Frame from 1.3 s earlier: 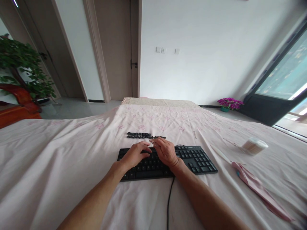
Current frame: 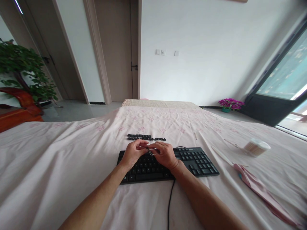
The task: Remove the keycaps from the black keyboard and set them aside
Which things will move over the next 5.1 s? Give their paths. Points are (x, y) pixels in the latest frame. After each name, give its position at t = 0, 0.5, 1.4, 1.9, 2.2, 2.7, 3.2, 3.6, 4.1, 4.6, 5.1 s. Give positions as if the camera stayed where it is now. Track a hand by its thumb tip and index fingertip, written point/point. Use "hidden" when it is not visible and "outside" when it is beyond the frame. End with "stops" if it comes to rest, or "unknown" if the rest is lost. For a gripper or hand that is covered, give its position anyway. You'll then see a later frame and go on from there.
black keyboard: (166, 164) (166, 164) (166, 164) (166, 164) (166, 164) (166, 164) (166, 164) (166, 164) (163, 164) (155, 165) (151, 165)
wire keycap puller: (152, 151) (153, 150) (154, 148) (159, 135) hidden hidden hidden (173, 135) (198, 138) (191, 139) (158, 143)
black keycap: (148, 148) (148, 147) (149, 147) (155, 136) (153, 135) stops
left hand: (150, 150)/(148, 143) (148, 146)/(146, 141) (150, 148)/(148, 141) (148, 151)/(152, 148) (147, 152)/(152, 150) (147, 152)/(152, 150) (148, 152)/(152, 150) (154, 155)/(156, 151) (159, 186)/(161, 152) (144, 186)/(152, 151) (143, 151)/(146, 147)
right hand: (151, 148)/(148, 147) (151, 149)/(148, 144) (151, 149)/(149, 147) (157, 136)/(157, 136) (156, 134)/(157, 134) (155, 135)/(156, 136) (157, 125)/(155, 131) (169, 134)/(167, 134) (199, 134)/(191, 135) (192, 135)/(184, 136) (159, 137)/(156, 138)

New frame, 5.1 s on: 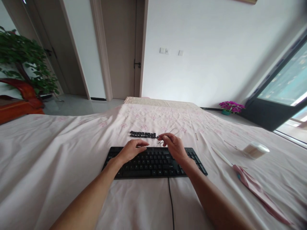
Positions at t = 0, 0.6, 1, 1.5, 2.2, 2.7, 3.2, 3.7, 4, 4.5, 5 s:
wire keycap puller: (162, 141) (150, 146) (151, 147) (152, 149) (153, 145) (150, 144) (151, 147) (153, 144) (157, 140) (163, 130) (163, 132)
black keycap: hidden hidden hidden hidden (149, 147) (145, 144) (145, 146) (148, 143) (150, 139) (157, 131) (157, 131)
left hand: (147, 148)/(149, 144) (145, 152)/(149, 152) (148, 155)/(147, 154) (149, 154)/(150, 154) (148, 149)/(150, 141) (147, 147)/(147, 138) (147, 148)/(147, 137) (146, 149)/(148, 139) (147, 149)/(150, 143) (147, 149)/(151, 146) (146, 149)/(151, 148)
right hand: (163, 136)/(160, 136) (148, 141)/(145, 149) (148, 143)/(146, 151) (151, 145)/(146, 152) (156, 142)/(150, 144) (150, 143)/(147, 142) (149, 145)/(148, 146) (152, 143)/(151, 143) (154, 139)/(154, 140) (160, 132)/(160, 132) (160, 131)/(160, 132)

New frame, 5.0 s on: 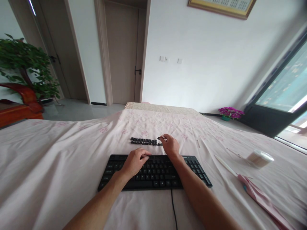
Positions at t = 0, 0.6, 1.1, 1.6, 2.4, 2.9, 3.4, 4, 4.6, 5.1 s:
wire keycap puller: (164, 139) (163, 140) hidden hidden hidden (162, 149) (156, 157) (157, 158) (159, 155) (156, 155)
right hand: (162, 138)/(161, 138) (160, 140)/(161, 141) (160, 140)/(160, 141) (160, 141)/(159, 141) (162, 135)/(160, 137) (162, 143)/(158, 148) (155, 152)/(151, 160) (157, 154)/(153, 162) (162, 153)/(156, 152) (154, 153)/(152, 154)

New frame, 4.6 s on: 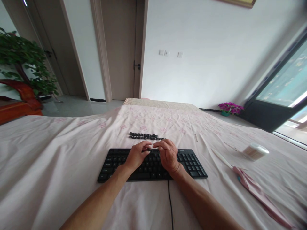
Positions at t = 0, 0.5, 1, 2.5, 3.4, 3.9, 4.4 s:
wire keycap puller: (156, 148) (153, 149) (165, 135) (165, 142) (159, 151) (162, 152) (160, 149)
black keycap: (153, 149) (149, 149) (160, 136) stops
left hand: (150, 152)/(153, 145) (149, 152)/(150, 140) (149, 152)/(153, 145) (150, 153)/(154, 148) (155, 157)/(155, 156) (161, 154)/(158, 157) (155, 152)/(156, 142)
right hand: (159, 146)/(153, 146) (151, 147)/(150, 148) (163, 136)/(163, 137) (160, 140)/(158, 141) (158, 144)/(156, 154) (163, 147)/(158, 155) (162, 146)/(157, 141)

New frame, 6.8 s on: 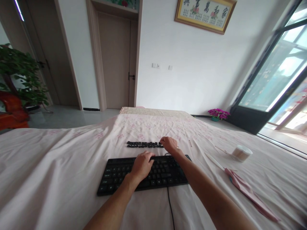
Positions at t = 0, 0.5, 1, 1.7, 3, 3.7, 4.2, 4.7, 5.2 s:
wire keycap puller: hidden hidden (160, 154) (162, 154) (163, 160) (158, 158) stops
left hand: (153, 161)/(156, 156) (153, 161)/(156, 156) (153, 160)/(157, 157) (155, 162)/(157, 162) (161, 158)/(160, 162) (154, 153)/(156, 148) (154, 154)/(156, 147) (153, 156)/(156, 148) (153, 157)/(157, 148)
right hand: (161, 141)/(161, 142) (162, 135)/(161, 140) (162, 146)/(156, 149) (159, 152)/(157, 162) (164, 152)/(158, 159) (158, 155)/(153, 152) (156, 155)/(153, 152) (157, 156)/(154, 154) (157, 155)/(154, 154)

